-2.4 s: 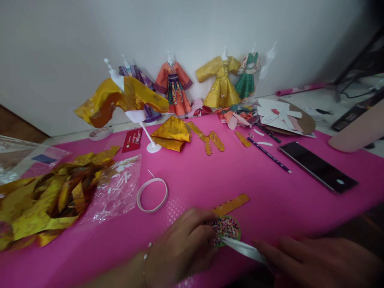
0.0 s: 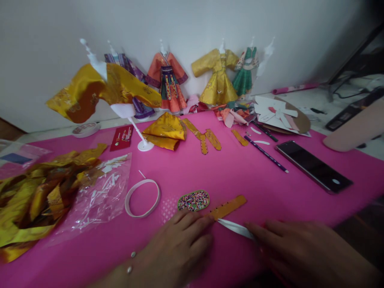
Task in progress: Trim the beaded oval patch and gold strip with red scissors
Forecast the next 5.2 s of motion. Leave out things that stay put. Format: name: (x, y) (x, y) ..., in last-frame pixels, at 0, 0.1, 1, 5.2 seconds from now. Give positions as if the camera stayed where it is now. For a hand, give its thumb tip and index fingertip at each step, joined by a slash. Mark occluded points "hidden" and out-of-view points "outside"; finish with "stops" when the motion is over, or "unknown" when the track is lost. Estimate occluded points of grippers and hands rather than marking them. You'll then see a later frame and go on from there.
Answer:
green beaded oval patch: (194, 201) (194, 201) (194, 201) (219, 238)
left hand: (212, 245)/(216, 242) (213, 246)/(215, 242) (213, 244)/(215, 243) (213, 254)/(218, 247)

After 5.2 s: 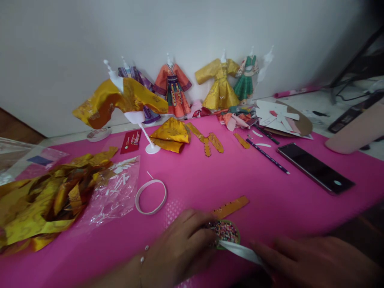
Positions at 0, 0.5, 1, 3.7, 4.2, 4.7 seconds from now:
red-handled scissors: hidden hidden hidden (263, 263) (264, 254) (265, 246)
green beaded oval patch: (222, 234) (221, 233) (217, 228) (221, 244) stops
left hand: (217, 247)/(221, 240) (214, 245)/(219, 241) (210, 237)/(217, 235) (212, 252)/(221, 250) (212, 254)/(216, 256) (213, 253)/(221, 252)

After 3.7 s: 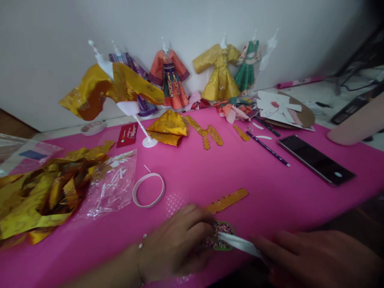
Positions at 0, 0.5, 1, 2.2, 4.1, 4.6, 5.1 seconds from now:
red-handled scissors: (260, 253) (262, 245) (263, 237) (263, 237) hidden (236, 230) (237, 230)
green beaded oval patch: (218, 236) (220, 236) (221, 235) (219, 234) (222, 244) stops
left hand: (209, 244)/(219, 241) (209, 246)/(214, 248) (211, 245)/(218, 244) (211, 251)/(223, 240) (221, 255)/(232, 252) (222, 252)/(231, 247) (229, 259)/(236, 251)

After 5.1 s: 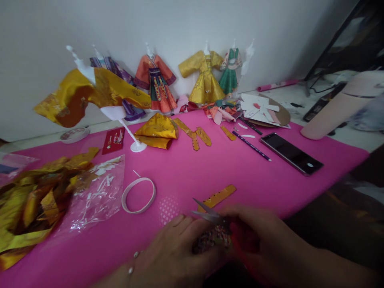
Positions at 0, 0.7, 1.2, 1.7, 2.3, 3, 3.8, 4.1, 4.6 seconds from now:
red-handled scissors: (227, 225) (226, 224) (226, 221) (231, 209) (256, 232) (254, 240) stops
green beaded oval patch: (213, 240) (213, 239) (214, 239) (212, 228) (204, 221) (207, 225) stops
left hand: (220, 253)/(227, 245) (222, 251)/(229, 239) (217, 252)/(224, 238) (204, 240)/(211, 232) (195, 227)/(207, 220) (203, 233)/(209, 226) stops
right hand: (227, 246)/(211, 228) (227, 247)/(210, 226) (230, 245)/(211, 223) (235, 228)/(217, 207) (274, 232)/(249, 229) (273, 238)/(248, 242) (271, 239)/(245, 237) (270, 239)/(245, 238) (271, 240)/(243, 236)

